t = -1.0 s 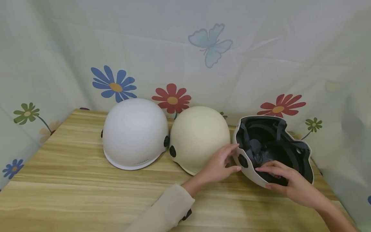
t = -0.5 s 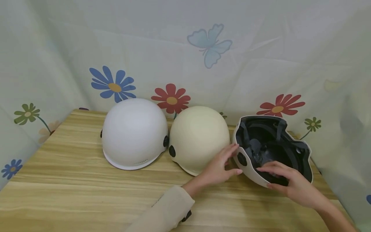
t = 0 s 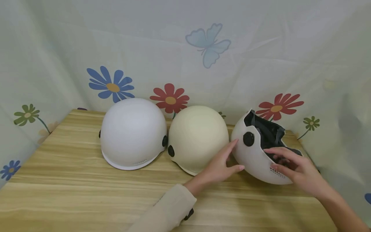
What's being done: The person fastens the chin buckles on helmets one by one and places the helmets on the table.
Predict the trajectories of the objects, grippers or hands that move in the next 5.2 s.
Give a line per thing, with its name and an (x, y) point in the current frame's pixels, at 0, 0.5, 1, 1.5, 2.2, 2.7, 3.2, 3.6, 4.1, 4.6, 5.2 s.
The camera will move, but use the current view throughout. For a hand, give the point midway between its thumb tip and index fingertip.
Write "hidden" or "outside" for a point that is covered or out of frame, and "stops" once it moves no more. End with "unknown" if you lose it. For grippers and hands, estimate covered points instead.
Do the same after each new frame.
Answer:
white helmet: (267, 148) (269, 147) (271, 148) (274, 149) (270, 148) (274, 148) (275, 146) (274, 147) (267, 150) (262, 146) (261, 144)
left hand: (236, 151) (237, 150) (237, 153) (241, 160) (242, 156) (242, 155) (243, 156) (242, 158) (242, 159) stops
right hand: (263, 158) (280, 140) (284, 143) (291, 143) (292, 142) (303, 143) (305, 146) (300, 154) (287, 168) (281, 164) (279, 160)

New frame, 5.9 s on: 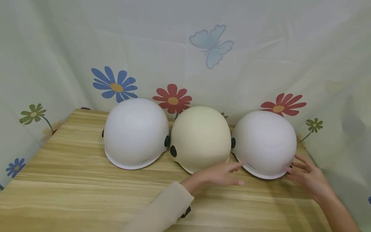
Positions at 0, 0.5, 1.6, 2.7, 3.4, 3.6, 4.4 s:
left hand: (239, 171) (213, 175) (174, 155) (175, 152) (174, 153) (174, 152) (176, 142)
right hand: (283, 159) (275, 162) (242, 165) (224, 156) (227, 152) (229, 148) (233, 141)

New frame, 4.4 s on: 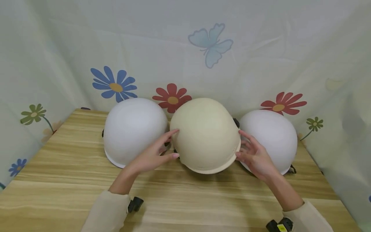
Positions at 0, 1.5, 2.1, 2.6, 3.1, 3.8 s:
left hand: (176, 141) (182, 137) stops
right hand: (233, 140) (228, 133) (225, 131) (218, 133) (218, 148) (216, 155)

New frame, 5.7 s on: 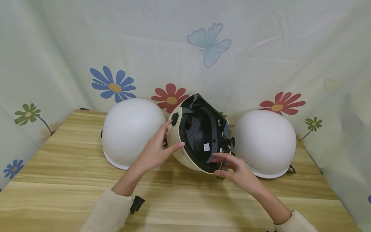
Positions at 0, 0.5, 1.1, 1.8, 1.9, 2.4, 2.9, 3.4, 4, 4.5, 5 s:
cream helmet: (199, 135) (199, 136) (203, 139) (203, 141) (203, 141) (202, 143) stops
left hand: (175, 131) (171, 132) (170, 137) (171, 132) (170, 133) (167, 136) stops
right hand: (209, 162) (217, 159) (232, 145) (231, 146) (231, 145) (236, 141) (236, 157) (246, 146) (224, 141) (223, 146) (215, 147)

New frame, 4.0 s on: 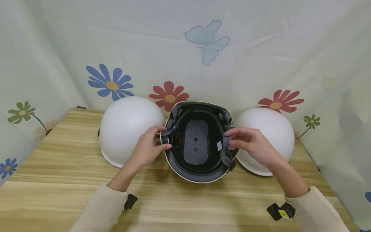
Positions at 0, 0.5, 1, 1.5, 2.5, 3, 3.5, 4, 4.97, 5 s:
right hand: (223, 139) (222, 145) (214, 145) (212, 153) (207, 161) (207, 164) (205, 166) (205, 163) (211, 156) (212, 155)

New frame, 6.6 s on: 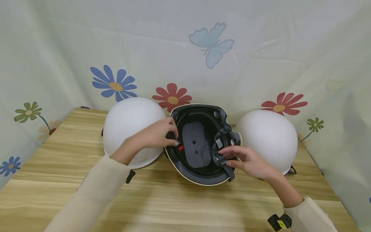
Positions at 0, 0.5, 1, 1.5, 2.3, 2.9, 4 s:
left hand: (173, 141) (170, 137) (166, 132) (164, 126) (181, 133) (186, 133) (190, 139)
right hand: (218, 157) (221, 153) (226, 147) (228, 144) (211, 144) (204, 145) (204, 143)

